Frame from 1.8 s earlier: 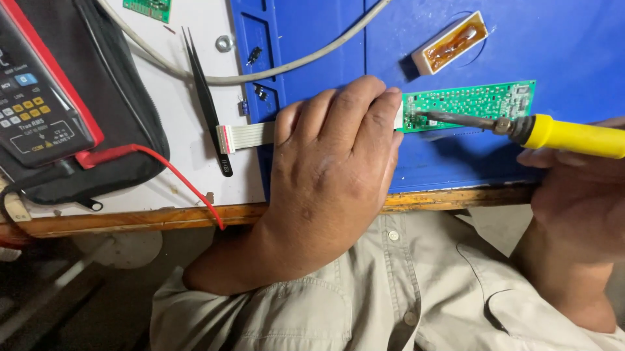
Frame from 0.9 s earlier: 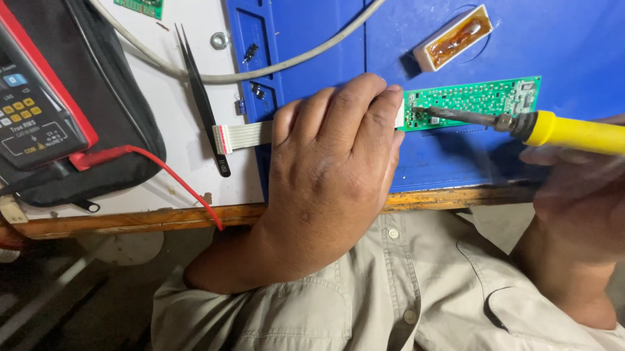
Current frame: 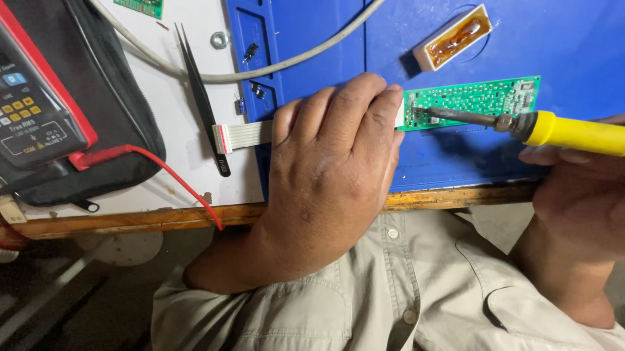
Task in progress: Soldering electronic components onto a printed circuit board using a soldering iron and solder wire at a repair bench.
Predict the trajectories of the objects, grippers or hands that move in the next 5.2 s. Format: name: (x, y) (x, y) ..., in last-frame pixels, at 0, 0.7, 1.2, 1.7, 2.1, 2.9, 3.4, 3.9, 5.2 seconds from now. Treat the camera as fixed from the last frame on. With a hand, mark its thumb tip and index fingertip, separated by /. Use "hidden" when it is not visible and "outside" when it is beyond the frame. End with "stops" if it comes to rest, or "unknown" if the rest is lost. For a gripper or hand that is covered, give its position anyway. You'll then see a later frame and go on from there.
yellow-handled soldering iron: (539, 128) (538, 130) (535, 132) (583, 79) (573, 70) (573, 70) (589, 71) (588, 69) (545, 126)
right hand: (585, 143)/(588, 161) outside/(571, 160) outside/(570, 160) outside/(616, 117) outside outside outside/(601, 125) outside/(600, 121) (620, 147)/(573, 148)

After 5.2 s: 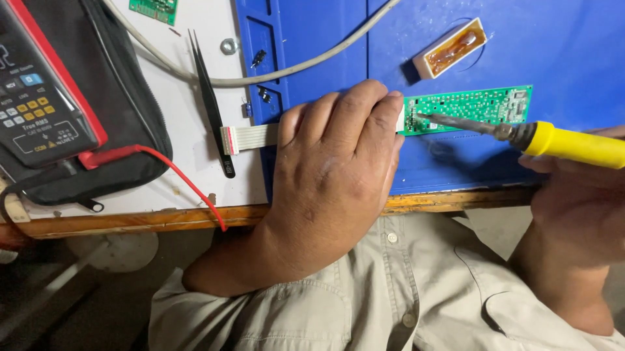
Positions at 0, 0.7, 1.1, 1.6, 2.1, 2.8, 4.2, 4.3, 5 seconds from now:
yellow-handled soldering iron: (536, 137) (532, 140) (531, 140) (531, 140) (532, 140) (531, 140) (597, 103) (572, 89) (557, 82)
right hand: (605, 157)/(562, 158) (571, 147)/(552, 161) (538, 136)/(550, 156) (545, 140)/(550, 158) (556, 143)/(553, 158) (568, 151)/(552, 161) (601, 141)/(582, 140) outside outside

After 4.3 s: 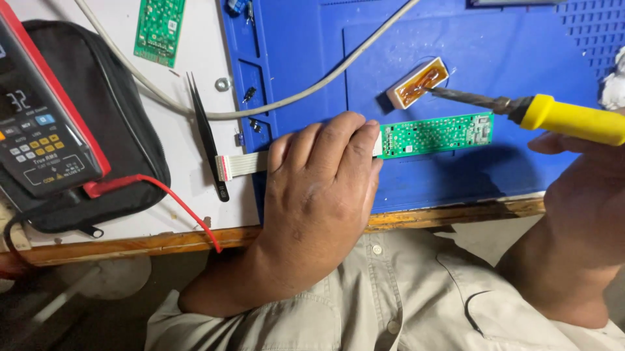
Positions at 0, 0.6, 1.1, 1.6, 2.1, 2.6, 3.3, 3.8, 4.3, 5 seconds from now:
yellow-handled soldering iron: (533, 111) (516, 107) (539, 111) (508, 161) (500, 159) (501, 158) (504, 159) (506, 158) (530, 128) (515, 113)
left hand: (377, 159)/(375, 125) (378, 161)/(375, 125) (376, 159)/(373, 127) (375, 153)/(370, 126) (371, 149)/(368, 126) (366, 146)/(368, 127) (368, 146)/(368, 127) (376, 152)/(371, 124) stops
right hand: (615, 149)/(586, 134) outside/(608, 107) (596, 145)/(552, 150) (545, 171)/(570, 189) (568, 184)/(543, 175) (588, 193)/(555, 173) (560, 188)/(499, 179) (579, 184)/(544, 166) (543, 130)/(552, 157) outside/(608, 111)

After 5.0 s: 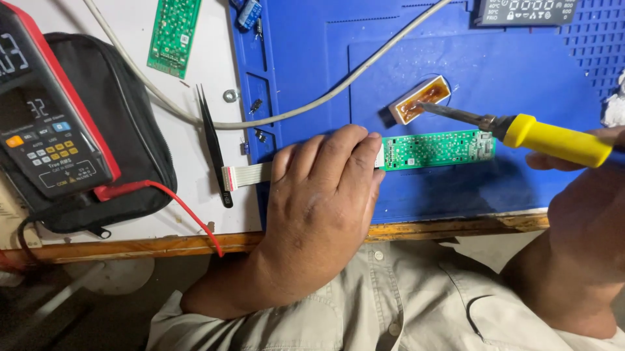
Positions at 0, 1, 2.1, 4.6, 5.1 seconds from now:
yellow-handled soldering iron: (516, 130) (516, 128) (515, 172) hidden (510, 173)
right hand: outside/(608, 132) (559, 136)/(562, 153) (581, 186)/(536, 184) unknown

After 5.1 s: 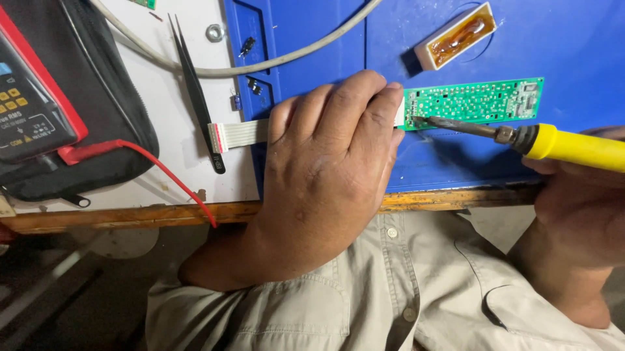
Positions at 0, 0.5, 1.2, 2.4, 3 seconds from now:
yellow-handled soldering iron: (538, 140) (539, 139) (539, 139) (599, 81) (581, 79)
right hand: (566, 139)/(555, 154) (611, 160)/(550, 152) (569, 144)/(560, 147) outside/(622, 120) outside

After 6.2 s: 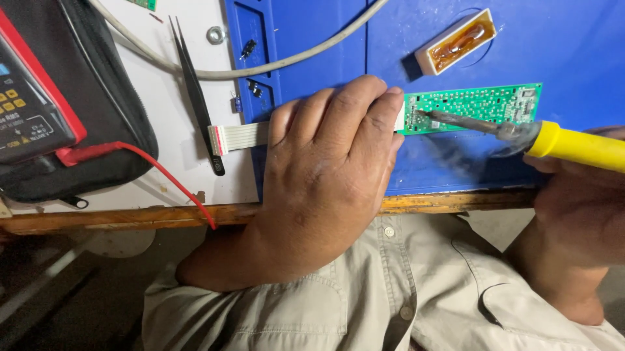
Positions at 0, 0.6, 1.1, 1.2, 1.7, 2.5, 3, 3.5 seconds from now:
yellow-handled soldering iron: (540, 138) (543, 138) (584, 111) (586, 96) (575, 87) (597, 86) (548, 149) (544, 152)
left hand: (391, 119)/(395, 96) (395, 119)/(398, 96) (402, 130)/(404, 95) (402, 137)/(405, 98) (403, 139)/(403, 99) (401, 137)/(402, 99) (400, 127)/(402, 92) (401, 126)/(404, 92)
right hand: (571, 155)/(560, 153) (577, 144)/(609, 151) outside/(616, 140) outside outside outside/(601, 129) (615, 162)/outside (602, 163)/(622, 164)

